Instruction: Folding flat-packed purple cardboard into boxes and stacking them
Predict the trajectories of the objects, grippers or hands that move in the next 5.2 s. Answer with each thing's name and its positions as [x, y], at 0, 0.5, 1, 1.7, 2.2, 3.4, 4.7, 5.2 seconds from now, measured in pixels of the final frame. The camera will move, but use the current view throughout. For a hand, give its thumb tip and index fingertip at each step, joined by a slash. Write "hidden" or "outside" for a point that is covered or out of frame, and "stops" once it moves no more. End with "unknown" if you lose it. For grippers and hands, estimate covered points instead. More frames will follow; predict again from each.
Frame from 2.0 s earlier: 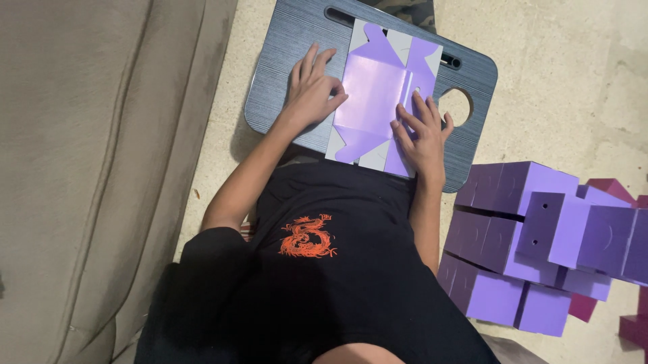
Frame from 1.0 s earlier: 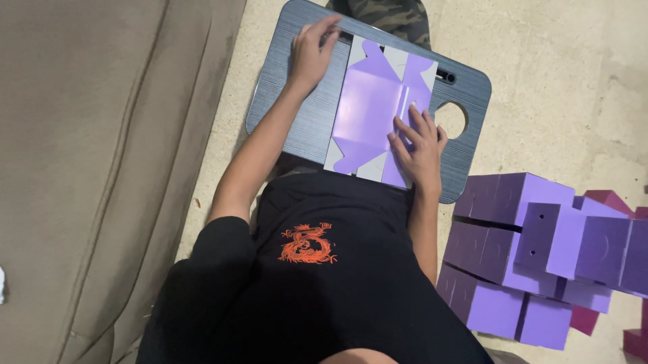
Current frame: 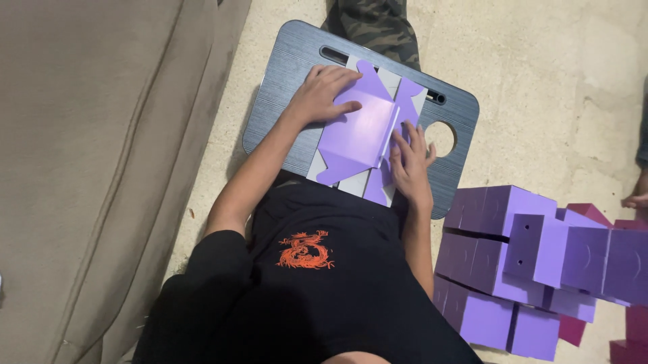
purple and grey cardboard box blank: [367, 131] [366, 128] [389, 137] [357, 104] [359, 96] [351, 101] [342, 101] [345, 102]
left hand: [362, 105]/[361, 75] [277, 55]/[300, 38] [368, 199]/[388, 151] [325, 111]/[318, 85] [393, 152]/[381, 132] [406, 152]/[394, 159] [394, 159]/[388, 154] [403, 148]/[395, 162]
right hand: [394, 148]/[392, 130] [344, 168]/[340, 147] [414, 176]/[415, 158] [427, 154]/[428, 138] [421, 163]/[427, 136] [411, 158]/[436, 138] [402, 154]/[390, 165] [406, 153]/[393, 164]

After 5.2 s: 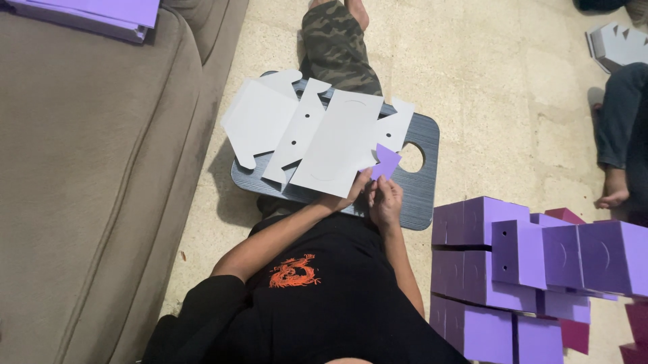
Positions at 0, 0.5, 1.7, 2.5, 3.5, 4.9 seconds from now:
purple and grey cardboard box blank: [321, 135] [322, 135] [326, 130] [337, 137] [342, 145] [352, 147]
left hand: [378, 170]/[373, 184] [382, 174]/[376, 184] [366, 167]/[368, 183] [372, 172]/[368, 197] [371, 173]/[369, 192] [367, 167]/[365, 181]

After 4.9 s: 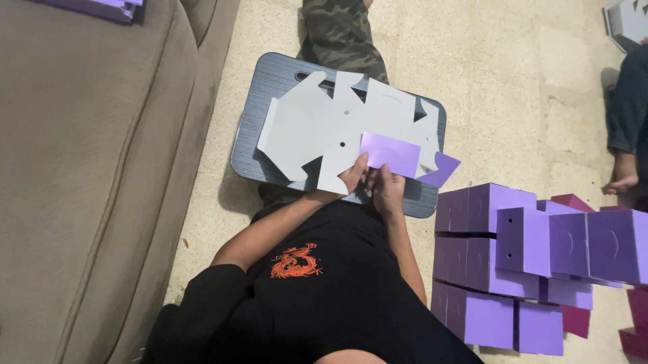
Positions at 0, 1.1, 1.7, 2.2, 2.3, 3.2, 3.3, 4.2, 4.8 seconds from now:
purple and grey cardboard box blank: [354, 133] [372, 133] [373, 129] [380, 125] [382, 125] [393, 128] [394, 128] [398, 130] [401, 124]
right hand: [384, 162]/[373, 177] [386, 162]/[378, 172] [379, 163]/[375, 174] [381, 163]/[373, 173] [383, 162]/[372, 173] [397, 159]/[385, 169] [390, 160]/[378, 171] [380, 164]/[377, 173] [388, 160]/[381, 172]

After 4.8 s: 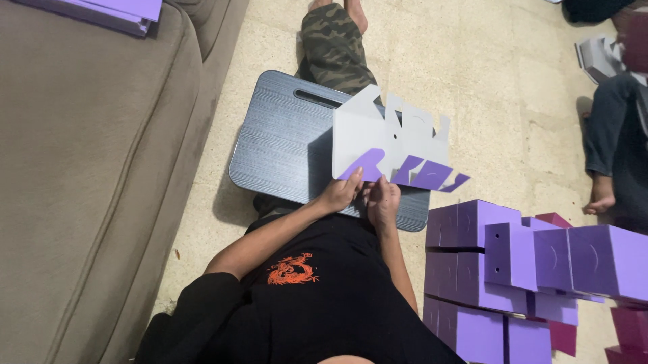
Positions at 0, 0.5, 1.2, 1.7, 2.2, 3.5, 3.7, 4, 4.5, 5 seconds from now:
purple and grey cardboard box blank: [395, 142] [398, 142] [397, 141] [367, 126] [341, 117] [343, 115] [342, 116] [343, 119] [346, 120] [340, 123]
left hand: [362, 169]/[361, 192] [355, 163]/[358, 190] [356, 183]/[359, 199] [370, 183]/[361, 194] [380, 181]/[376, 181] [371, 179]/[371, 184] [374, 177]/[371, 190] [364, 172]/[362, 195] [363, 173]/[361, 194] [370, 177]/[364, 193]
right hand: [382, 176]/[376, 187] [387, 173]/[379, 185] [391, 174]/[378, 187] [391, 177]/[378, 174] [377, 179]/[374, 168] [378, 177]/[373, 182] [373, 178]/[368, 184] [381, 180]/[375, 183] [386, 177]/[376, 192] [388, 176]/[377, 188]

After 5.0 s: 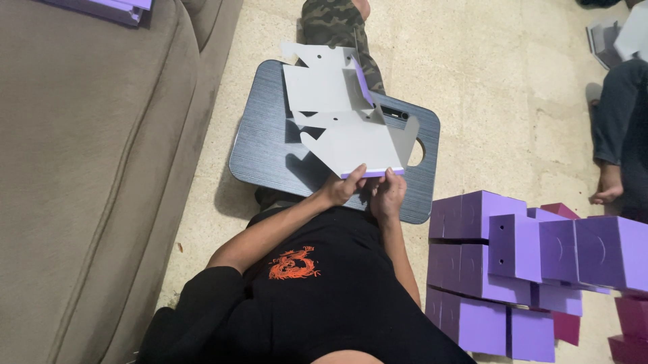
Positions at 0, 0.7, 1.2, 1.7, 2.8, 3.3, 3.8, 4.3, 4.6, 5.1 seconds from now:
purple and grey cardboard box blank: [341, 114] [345, 111] [349, 113] [340, 118] [323, 141] [320, 136] [313, 134] [317, 140] stops
left hand: [372, 169]/[366, 185] [365, 162]/[365, 185] [368, 166]/[365, 188] [383, 186]/[377, 169] [371, 168]/[368, 189] [373, 165]/[367, 186] [371, 161]/[368, 178] [358, 151]/[367, 173] [357, 148]/[363, 171] [358, 152]/[362, 172]
right hand: [390, 168]/[379, 181] [386, 166]/[377, 178] [386, 165]/[378, 175] [402, 165]/[390, 157] [395, 171]/[388, 158] [394, 167]/[391, 160] [383, 169]/[380, 177] stops

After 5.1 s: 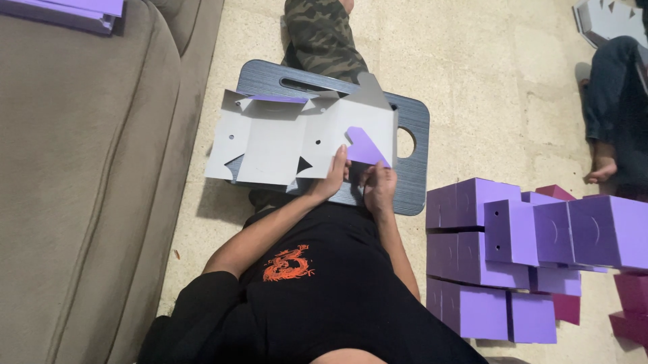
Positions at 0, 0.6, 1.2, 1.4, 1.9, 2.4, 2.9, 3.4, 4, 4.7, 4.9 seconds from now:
purple and grey cardboard box blank: [307, 136] [317, 138] [314, 143] [311, 143] [308, 142] [305, 142] [315, 142] [322, 135] [337, 145] stops
left hand: [347, 147]/[353, 167] [362, 159]/[359, 164] [358, 152]/[365, 176] [358, 156]/[361, 174] [359, 153]/[368, 171] [349, 145]/[360, 163] [368, 156]/[375, 165] [345, 141]/[352, 156] [369, 157]/[363, 176] [361, 156]/[357, 172] [362, 155]/[358, 174]
right hand: [377, 161]/[368, 172] [368, 163]/[362, 174] [375, 161]/[363, 172] [375, 160]/[365, 172] [380, 159]/[369, 174] [383, 158]/[376, 173] [383, 157]/[377, 171] [396, 160]/[385, 174] [372, 163]/[361, 176] stops

